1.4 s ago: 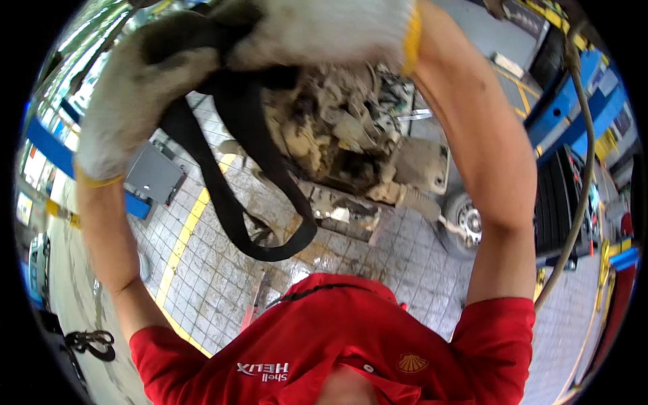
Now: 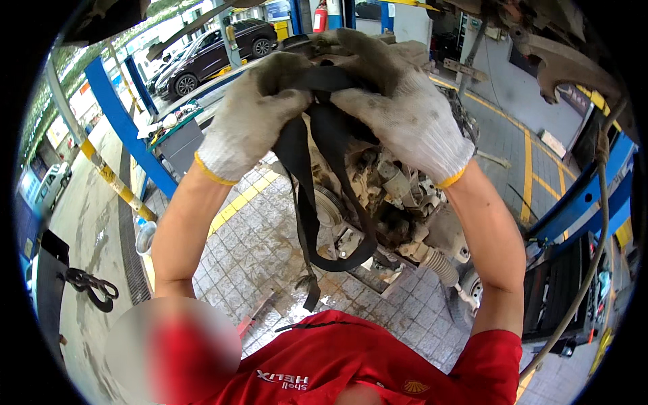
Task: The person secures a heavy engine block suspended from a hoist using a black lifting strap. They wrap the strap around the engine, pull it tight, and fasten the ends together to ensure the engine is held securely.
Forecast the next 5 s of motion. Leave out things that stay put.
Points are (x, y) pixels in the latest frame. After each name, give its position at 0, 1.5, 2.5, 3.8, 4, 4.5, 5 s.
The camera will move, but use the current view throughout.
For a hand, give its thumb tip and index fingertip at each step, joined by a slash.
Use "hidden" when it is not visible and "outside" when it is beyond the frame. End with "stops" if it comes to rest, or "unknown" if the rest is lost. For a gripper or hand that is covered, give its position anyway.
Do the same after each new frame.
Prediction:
black lifting strap: (324, 127) (308, 176) (331, 150) (264, 91) (324, 148) (307, 136) (249, 151)
left hand: (309, 95)/(313, 72) (316, 92)/(316, 67) (273, 107)/(268, 87) outside (274, 68)/(264, 46) (258, 86)/(254, 59) (194, 161)/(189, 118)
right hand: (345, 98)/(345, 44) (340, 146)/(335, 31) (311, 101)/(303, 76) (303, 103)/(298, 84) (337, 85)/(316, 52) (330, 115)/(326, 82) (370, 163)/(338, 112)

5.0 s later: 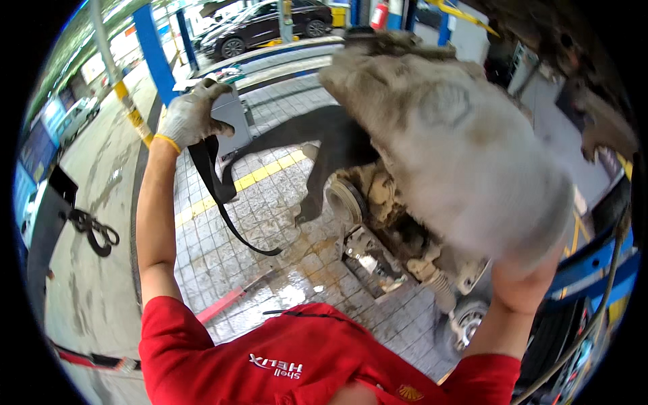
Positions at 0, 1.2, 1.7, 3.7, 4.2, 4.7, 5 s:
black lifting strap: (283, 135) (284, 216) (248, 126) (370, 107) (364, 129) (345, 100) (340, 129)
left hand: (223, 131)/(227, 87) (224, 147)/(223, 139) (222, 82)/(225, 79) (342, 37)/(351, 33) (369, 51)/(382, 52) (342, 91)/(352, 98) (322, 88)/(323, 95)
right hand: (405, 178)/(388, 120) (361, 122)/(332, 101) (359, 159)/(371, 128) unknown

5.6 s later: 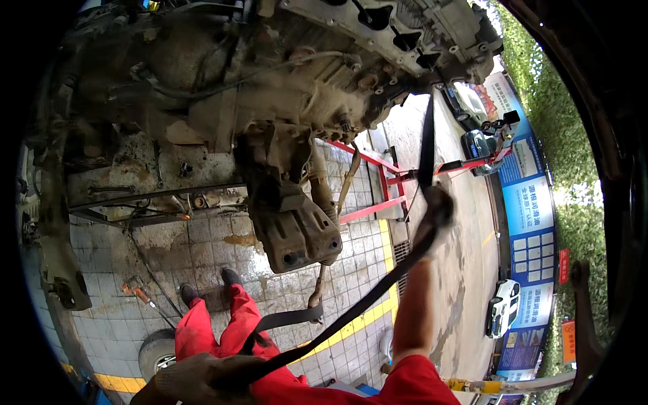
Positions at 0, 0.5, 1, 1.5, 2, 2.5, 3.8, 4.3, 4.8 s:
black lifting strap: (420, 248) (464, 231) (413, 68) (271, 26) outside (229, 140) (305, 59) (384, 86) (387, 60)
left hand: (257, 404)/(262, 366) (201, 404)/(196, 378) (174, 340)/(157, 308) (49, 295)/(39, 260) (136, 183)/(157, 137) (107, 205)/(120, 136) (87, 153)/(116, 104) (264, 14)/outside outside
right hand: (439, 202)/(440, 186) (529, 111)/(529, 126) unknown

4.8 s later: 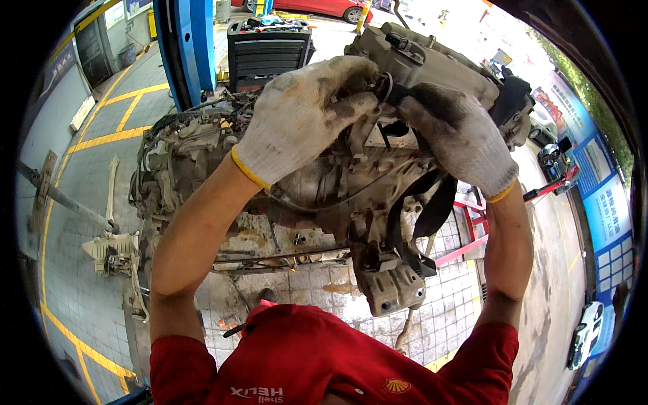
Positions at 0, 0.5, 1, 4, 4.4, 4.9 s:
black lifting strap: (437, 208) (453, 188) (430, 110) (336, 161) (248, 180) (332, 165)
left hand: (373, 106)/(365, 70) (348, 96)/(369, 72) (232, 97)/(245, 70) (58, 314)/(59, 320) (53, 323)/(59, 336) unknown
right hand: (414, 121)/(406, 100) (419, 108)/(406, 85) (483, 142)/(486, 123) (456, 22)/outside (282, 151)/(290, 139) (240, 246)/(223, 192)

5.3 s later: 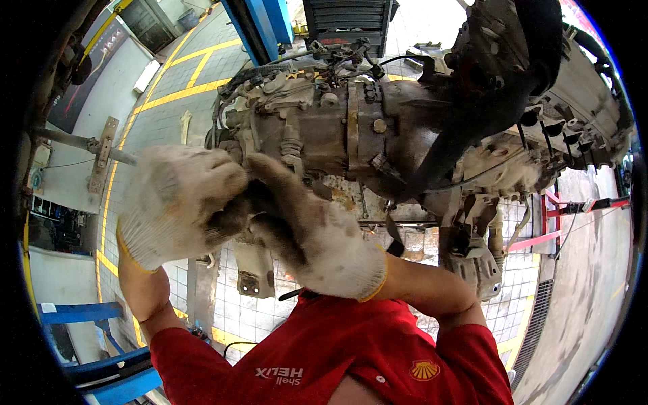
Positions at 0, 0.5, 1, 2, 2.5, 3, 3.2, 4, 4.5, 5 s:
black lifting strap: (446, 152) (456, 150) (467, 149) (453, 165) (453, 161) (427, 172) (424, 170) (435, 163) (458, 168) (458, 172)
left hand: (233, 214)/(226, 187) (304, 183)/(306, 163) (315, 167)/(316, 145) (287, 259)/(302, 236) (286, 257)/(291, 241) (293, 245)/(293, 229) (292, 245)/(292, 227) (281, 251)/(287, 239) (269, 238)/(274, 228) (266, 235)/(265, 229)
right hand: (261, 226)/(267, 150) (318, 200)/(320, 171) (331, 178)/(332, 159) (307, 247)/(298, 236) (299, 256)/(300, 238) (311, 242)/(309, 230) (309, 242)/(306, 232) (299, 258)/(300, 231) (291, 249)/(286, 227) (297, 255)/(275, 231)

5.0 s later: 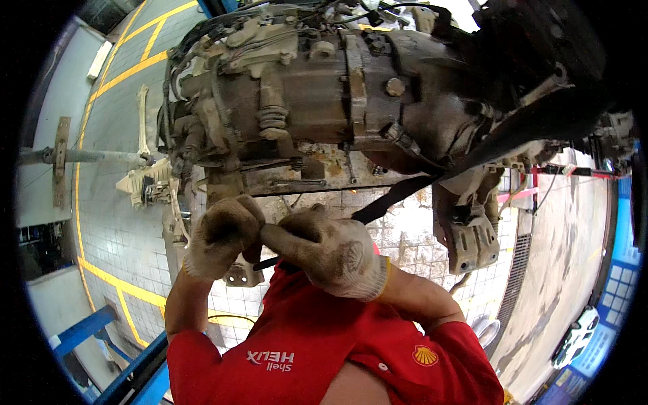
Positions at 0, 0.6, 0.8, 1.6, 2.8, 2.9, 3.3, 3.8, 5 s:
black lifting strap: (486, 150) (456, 140) (450, 143) (491, 140) (481, 154) (479, 150) (491, 145) (490, 140) (509, 135)
left hand: (253, 236)/(250, 229) (258, 214)/(259, 207) (261, 222)/(264, 204) (300, 196)/(301, 176) (321, 88)/(343, 85) (320, 101)/(335, 96) (321, 111)/(323, 94) (297, 47)/(307, 18) (314, 50)/(328, 20)
right hand: (294, 253)/(263, 230) (296, 249)/(281, 225) (296, 250)/(288, 229) (323, 211)/(316, 188) (344, 129)/(345, 104) (343, 128)/(344, 105) (341, 131)/(346, 106) (335, 71)/(346, 62) (330, 62)/(353, 50)

